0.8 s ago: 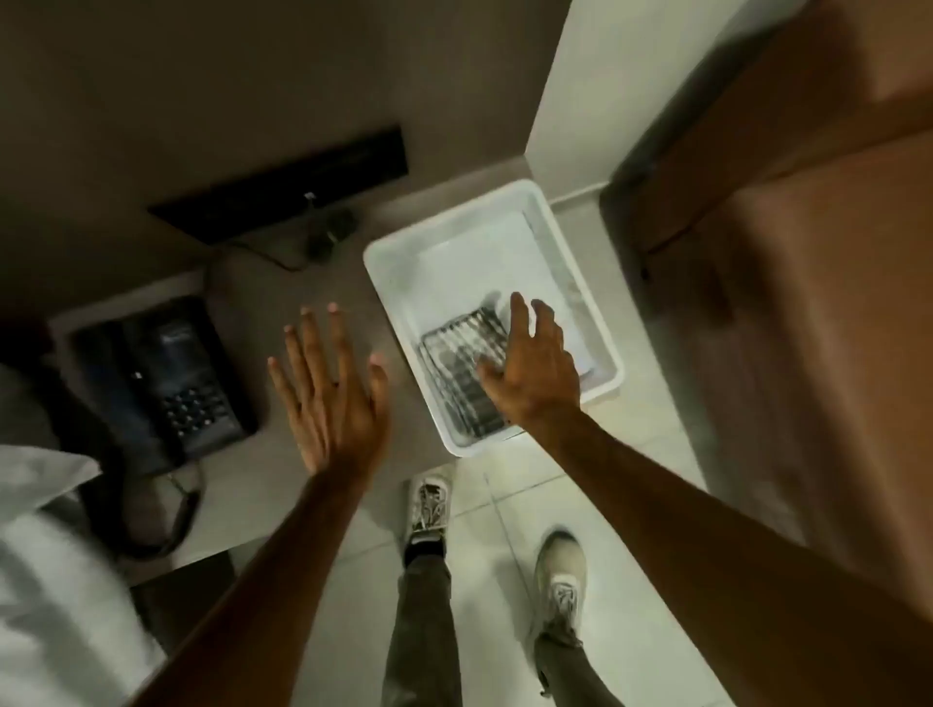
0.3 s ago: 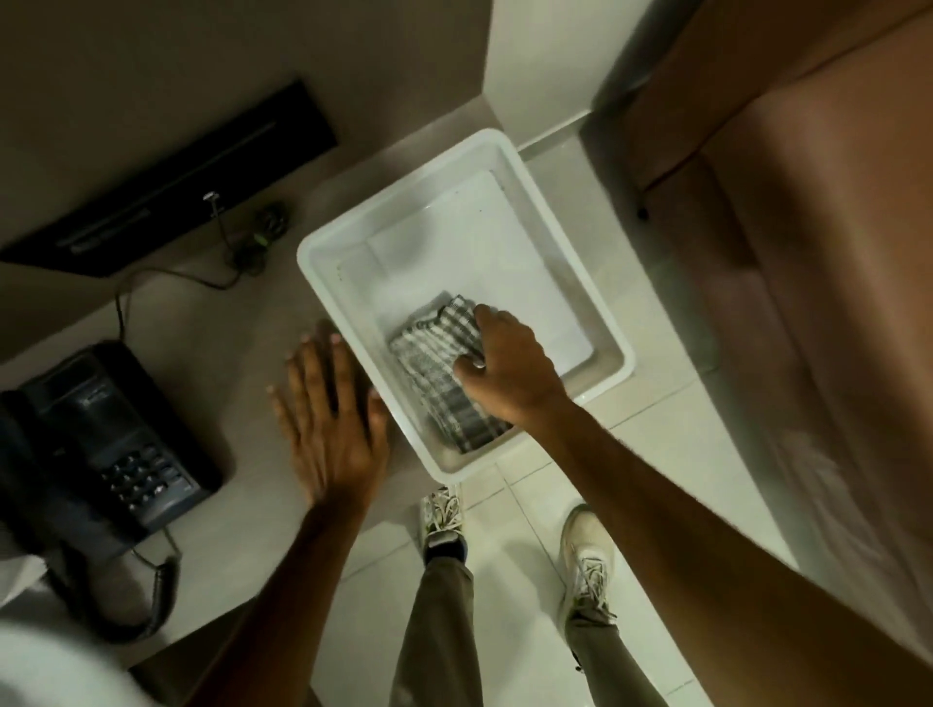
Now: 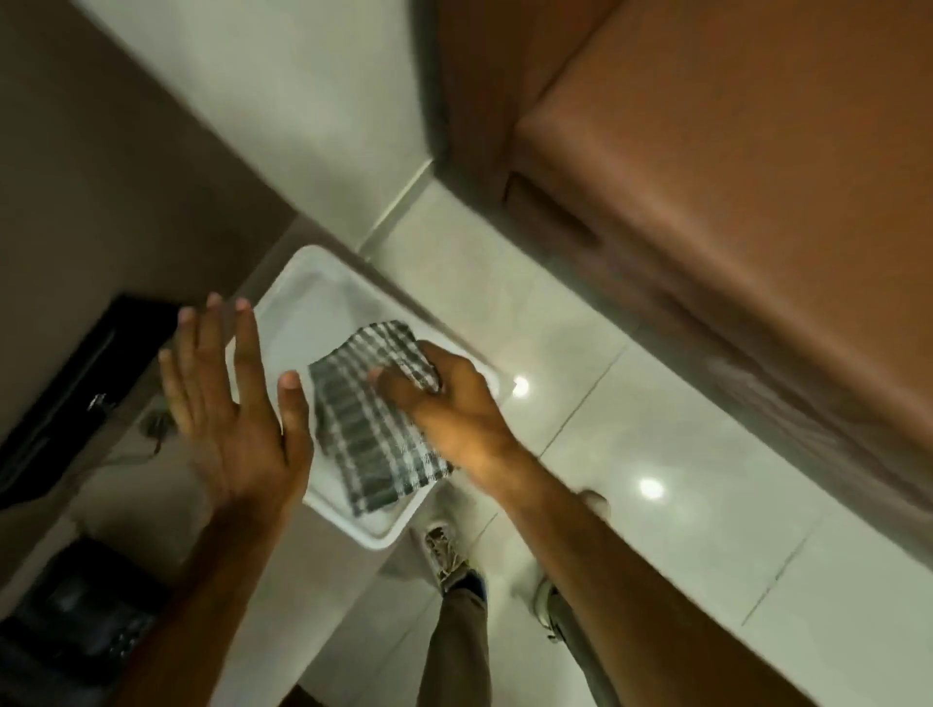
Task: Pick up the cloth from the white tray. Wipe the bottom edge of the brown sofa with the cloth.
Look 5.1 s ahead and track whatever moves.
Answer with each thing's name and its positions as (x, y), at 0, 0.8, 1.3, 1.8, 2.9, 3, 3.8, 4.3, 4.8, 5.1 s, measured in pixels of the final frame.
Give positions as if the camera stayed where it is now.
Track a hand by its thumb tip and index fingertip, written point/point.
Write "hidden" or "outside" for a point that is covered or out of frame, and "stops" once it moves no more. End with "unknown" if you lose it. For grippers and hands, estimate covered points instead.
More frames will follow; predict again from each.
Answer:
grey and white checkered cloth: (376, 417) (795, 485) (769, 425) (777, 434) outside (914, 535) outside (819, 461) (751, 386) (696, 336)
left hand: (278, 359)/(228, 303) outside outside outside outside outside outside outside outside outside
right hand: (385, 373)/(386, 359) (807, 491)/(790, 480) (785, 416)/(753, 404) (790, 428)/(753, 407) outside (926, 525)/(905, 527) outside (831, 456)/(800, 447) (769, 394)/(742, 387) (712, 398)/(703, 382)

